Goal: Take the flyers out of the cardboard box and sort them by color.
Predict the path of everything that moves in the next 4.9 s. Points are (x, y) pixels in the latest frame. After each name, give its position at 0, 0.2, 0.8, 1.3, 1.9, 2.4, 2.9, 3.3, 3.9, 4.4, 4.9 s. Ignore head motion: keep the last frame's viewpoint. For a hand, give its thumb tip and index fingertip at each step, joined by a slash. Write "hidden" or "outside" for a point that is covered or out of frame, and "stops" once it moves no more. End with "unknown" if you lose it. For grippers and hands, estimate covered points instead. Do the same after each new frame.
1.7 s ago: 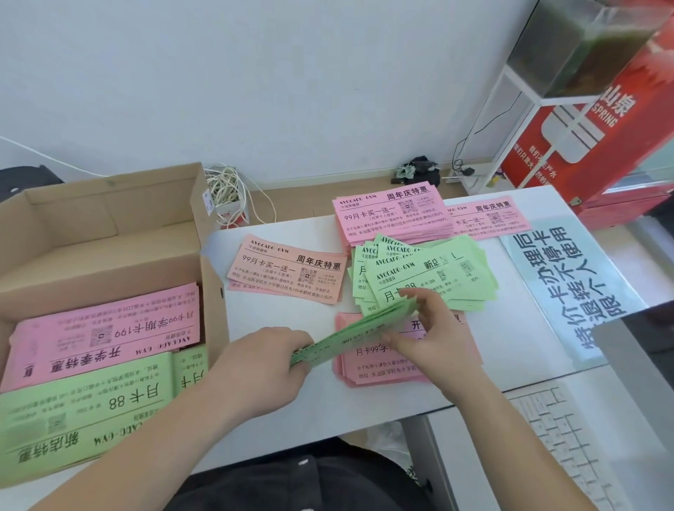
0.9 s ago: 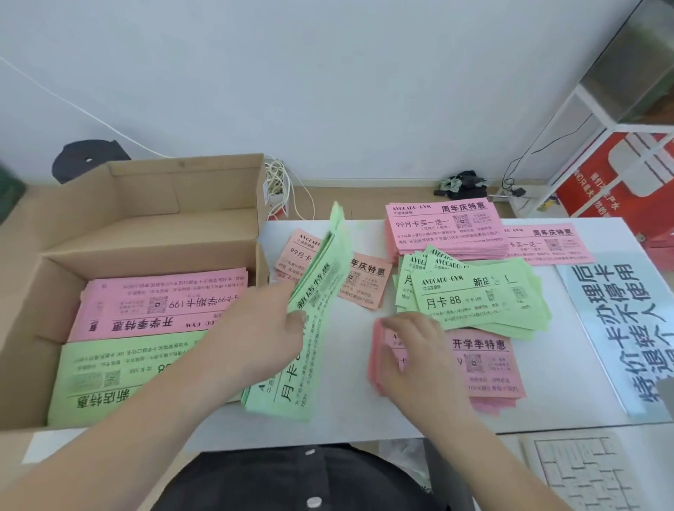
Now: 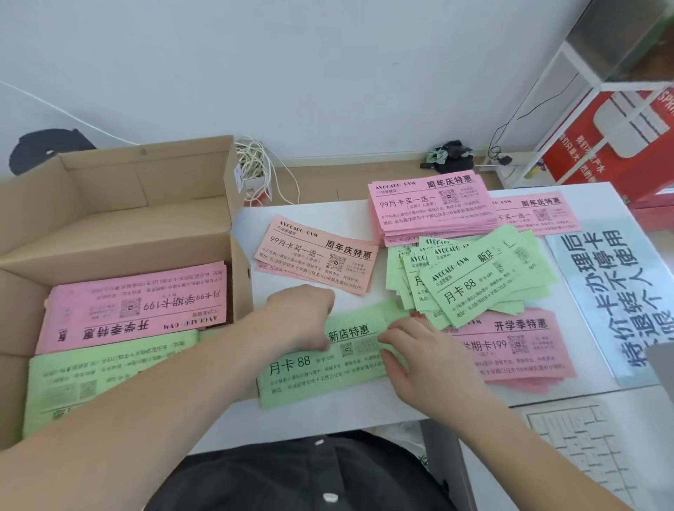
stack of green flyers: (335, 354) (310, 351) stops
stack of green flyers: (95, 379) (95, 379) (130, 373) (107, 361) (86, 358) (76, 359) (88, 364) (84, 365) (80, 359) (69, 390) (93, 364)
left hand: (330, 342)/(327, 312) (288, 304)/(294, 294) (74, 391)/(94, 319) (52, 374)/(69, 313) outside outside (17, 376)/outside outside/(13, 342) (37, 345)/(62, 326) outside/(21, 392) (23, 354)/(54, 331)
right hand: (387, 351)/(385, 346) (324, 306)/(323, 306) (183, 329)/(167, 318) (132, 348)/(130, 321) (108, 377)/(100, 332) (104, 376)/(99, 322) (111, 369)/(88, 352) (104, 365)/(105, 304) (92, 290)/(78, 307) (102, 299)/(100, 301) (113, 293)/(123, 302)

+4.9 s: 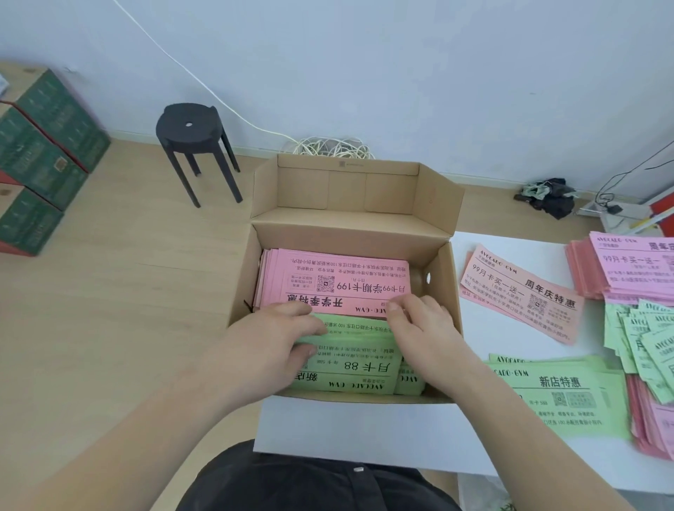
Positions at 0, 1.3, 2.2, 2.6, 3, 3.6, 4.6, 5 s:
stack of green flyers: (342, 360) (341, 276) (348, 332) (347, 330) (353, 326) (336, 323) (354, 319) (460, 305)
left hand: (315, 343)/(329, 325) (332, 253)/(330, 225) (297, 340)/(304, 323) (301, 325)/(319, 306) (326, 332)/(331, 315) (279, 335)/(279, 328) (315, 341)/(320, 323) (399, 320)/(405, 292)
right hand: (394, 303)/(383, 310) (385, 317)/(398, 265) (409, 345)/(399, 320) (387, 338)/(377, 298) (390, 328)/(399, 312) (380, 316)/(385, 303) (376, 327)/(390, 297) (491, 320)/(523, 298)

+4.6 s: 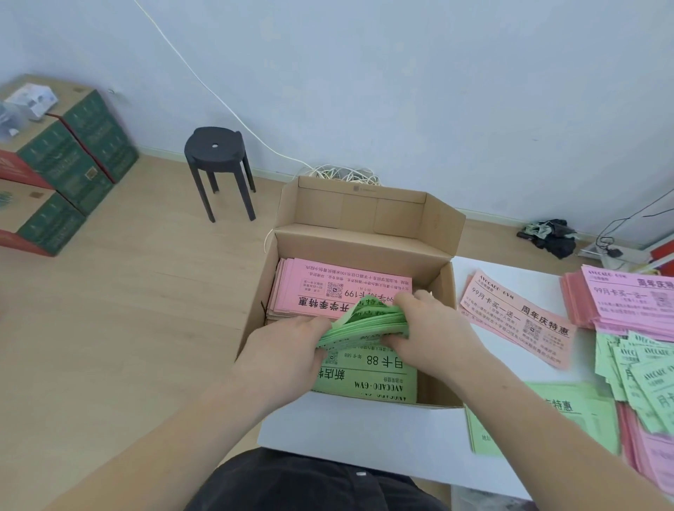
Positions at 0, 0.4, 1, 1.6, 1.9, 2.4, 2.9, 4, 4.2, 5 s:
stack of green flyers: (361, 325) (458, 311) (552, 418) (557, 417) (557, 417) (557, 417) (557, 417) (557, 417) hidden hidden
stack of green flyers: (360, 374) (360, 374) (360, 374) (365, 362) (350, 364) (354, 369) (369, 370) (507, 346) (549, 401) (551, 416)
left hand: (325, 340)/(330, 325) (404, 318)/(410, 296) (530, 407)/(506, 371) (332, 374)/(322, 321) (325, 369)/(328, 318) (330, 379)/(332, 374) (359, 372)/(364, 345) (497, 316)/(521, 307) (535, 364)/(549, 357) (352, 345)/(357, 325)
right hand: (381, 333)/(395, 307) (485, 326)/(513, 308) (605, 424)/(618, 387) (438, 368)/(427, 353) (385, 355)/(382, 326) (391, 387)/(383, 337) (398, 377)/(396, 359) (536, 335)/(558, 327) (597, 378)/(573, 356) (452, 346)/(440, 346)

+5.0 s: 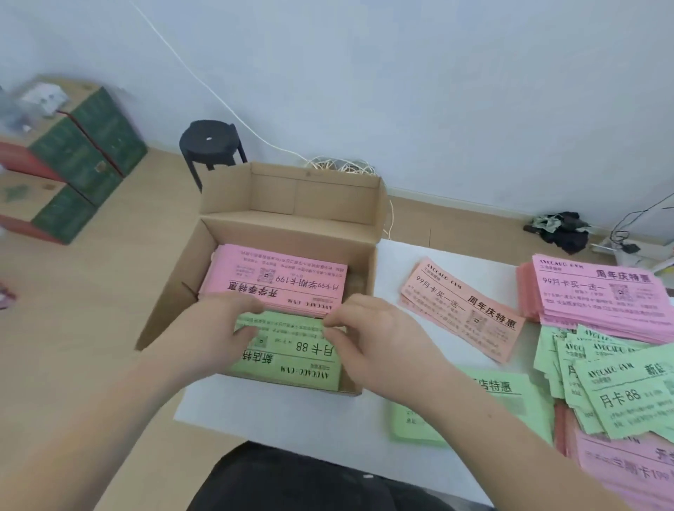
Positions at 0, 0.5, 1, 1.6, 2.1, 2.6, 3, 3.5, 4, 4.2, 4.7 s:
stack of green flyers: (282, 350) (271, 347) (260, 347) (268, 344) (247, 347) (236, 277) (242, 322) (252, 339) (263, 338) (256, 327) (461, 356)
left hand: (254, 325)/(266, 307) (245, 341)/(259, 307) (231, 354)/(246, 345) (242, 314)/(259, 302) (226, 344)/(251, 302) (230, 263)/(244, 247) (229, 324)/(238, 304) (206, 340)/(224, 321) (221, 334)/(234, 329) (220, 312)/(227, 310) (417, 338)/(435, 320)
right hand: (331, 326)/(327, 327) (302, 335)/(312, 313) (308, 359)/(293, 354) (296, 345)/(312, 325) (291, 352)/(274, 339) (256, 308)/(260, 268) (282, 326)/(274, 311) (321, 353)/(305, 330) (302, 343)/(297, 326) (298, 335)/(291, 317) (515, 334)/(521, 294)

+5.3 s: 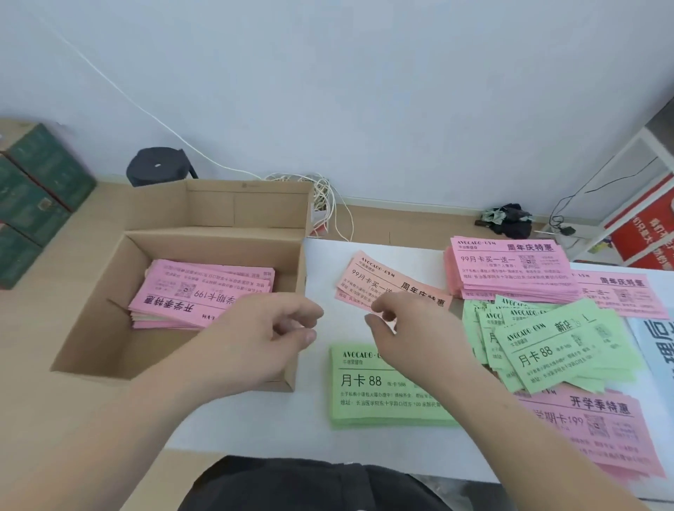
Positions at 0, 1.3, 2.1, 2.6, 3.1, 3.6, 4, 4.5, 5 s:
stack of pink flyers: (202, 294) (204, 339) (205, 357) (197, 355) (168, 291) (187, 289) (189, 289) (220, 293) (238, 288)
open cardboard box: (200, 276) (219, 286) stops
left hand: (312, 333)/(325, 321) (177, 354)/(192, 305) (199, 356)/(203, 324) (182, 359)/(178, 331) (152, 279)/(158, 268) (151, 277)/(165, 261) (154, 282)/(153, 261) (182, 265)/(192, 249) (188, 259)/(202, 249)
right hand: (370, 312)/(370, 303) (225, 344)/(244, 287) (255, 321)/(253, 290) (252, 343)/(227, 320) (186, 272)/(236, 251) (216, 282)/(213, 262) (216, 291)/(226, 267) (253, 293)/(251, 270) (271, 290)/(273, 265)

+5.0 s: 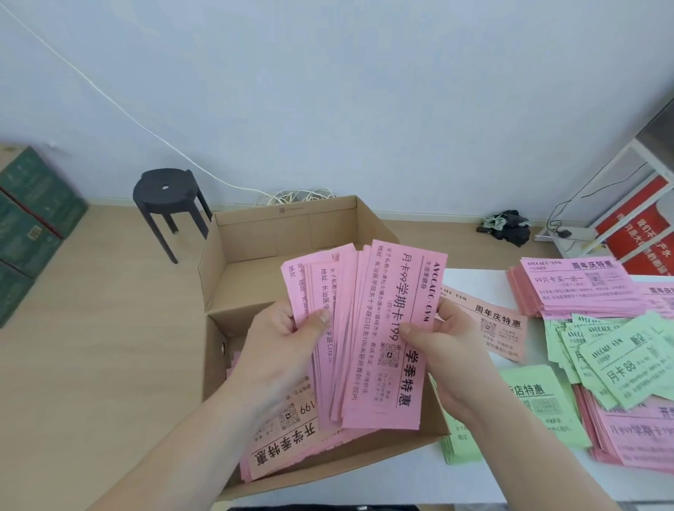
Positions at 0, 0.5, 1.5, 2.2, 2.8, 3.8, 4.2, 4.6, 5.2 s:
stack of pink flyers: (374, 335) (379, 322) (630, 363) (597, 347) (583, 349) outside (560, 330) (451, 317) (446, 315)
thin stack of salmon flyers: (484, 321) (484, 321) (468, 322) (456, 328) (455, 329) (574, 277) (584, 286) stops
left hand: (328, 310)/(338, 297) (370, 299)/(376, 280) (472, 320)/(440, 274) (438, 314)/(427, 284) (441, 317)/(431, 291) (553, 270)/(535, 265) (517, 300)/(514, 261) (409, 290)/(417, 271) (374, 336)/(382, 317)
right hand: (403, 334)/(401, 307) (401, 319)/(401, 287) (635, 341)/(623, 332) (606, 329)/(596, 319) (589, 330)/(587, 312) outside (558, 316)/(534, 289) (455, 304)/(429, 283) (462, 345)/(454, 280)

